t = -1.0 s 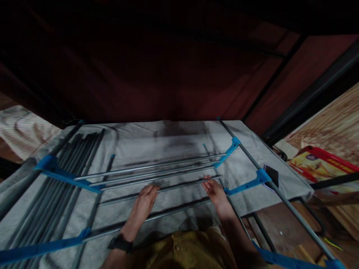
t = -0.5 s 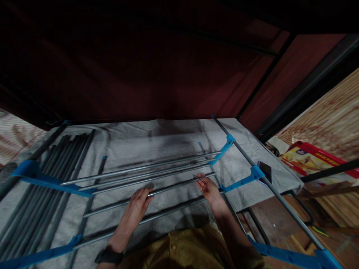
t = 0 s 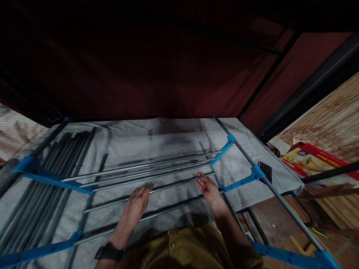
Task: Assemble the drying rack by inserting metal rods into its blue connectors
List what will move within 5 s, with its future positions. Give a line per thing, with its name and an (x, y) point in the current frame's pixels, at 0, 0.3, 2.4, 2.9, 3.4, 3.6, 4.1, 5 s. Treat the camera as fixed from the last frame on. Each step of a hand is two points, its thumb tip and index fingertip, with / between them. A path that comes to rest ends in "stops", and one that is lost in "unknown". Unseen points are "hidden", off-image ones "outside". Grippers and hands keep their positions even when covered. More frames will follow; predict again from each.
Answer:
left hand: (149, 195)/(153, 192) (150, 195)/(153, 191) (152, 198)/(156, 195) (151, 198)/(155, 197) (153, 198)/(157, 195) (153, 198)/(157, 195) (146, 197)/(153, 194) (106, 204)/(102, 203)

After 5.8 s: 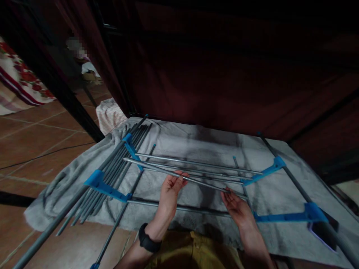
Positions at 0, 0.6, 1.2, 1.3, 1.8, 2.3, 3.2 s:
silver metal rod: (194, 180) (171, 158) (195, 186) (193, 186) (194, 189) (191, 188) (191, 189)
left hand: (184, 178)/(181, 174) (188, 169)/(185, 154) (178, 187)/(188, 183) (176, 188)/(187, 184) (179, 189)/(186, 187) (178, 189)/(183, 188) (176, 192)/(184, 189)
right hand: (230, 193)/(232, 191) (208, 196)/(206, 188) (230, 202)/(235, 197) (230, 200)/(234, 196) (230, 194)/(233, 193) (230, 195)/(232, 193) (235, 201)/(230, 194)

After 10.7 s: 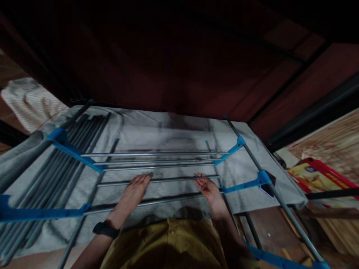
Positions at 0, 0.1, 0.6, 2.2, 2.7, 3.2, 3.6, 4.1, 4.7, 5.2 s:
left hand: (142, 186)/(152, 179) (142, 186)/(151, 181) (142, 186)/(151, 182) (149, 189)/(154, 188) (144, 189)/(153, 184) (148, 185)/(152, 182) (149, 186)/(152, 183) stops

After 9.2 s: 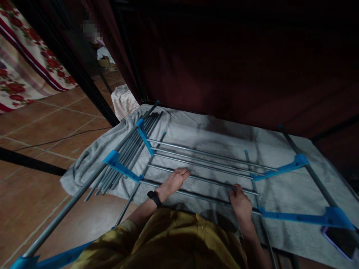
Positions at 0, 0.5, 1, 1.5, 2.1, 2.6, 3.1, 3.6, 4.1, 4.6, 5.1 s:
left hand: (182, 178)/(190, 177) (186, 176)/(190, 176) (188, 177)/(189, 175) (187, 176)/(189, 174) (187, 177)/(189, 175) (187, 177)/(190, 176) (186, 176)/(190, 176) (182, 174)/(185, 171) (176, 173)/(175, 172) (170, 170)/(171, 170) (170, 168)/(169, 170)
right hand: (234, 191)/(235, 187) (235, 191)/(234, 185) (235, 191)/(234, 184) (243, 189)/(248, 189) (233, 185)/(233, 183) (235, 186)/(236, 184) (235, 186)/(237, 184) (237, 186)/(238, 185) (241, 188)/(240, 187) stops

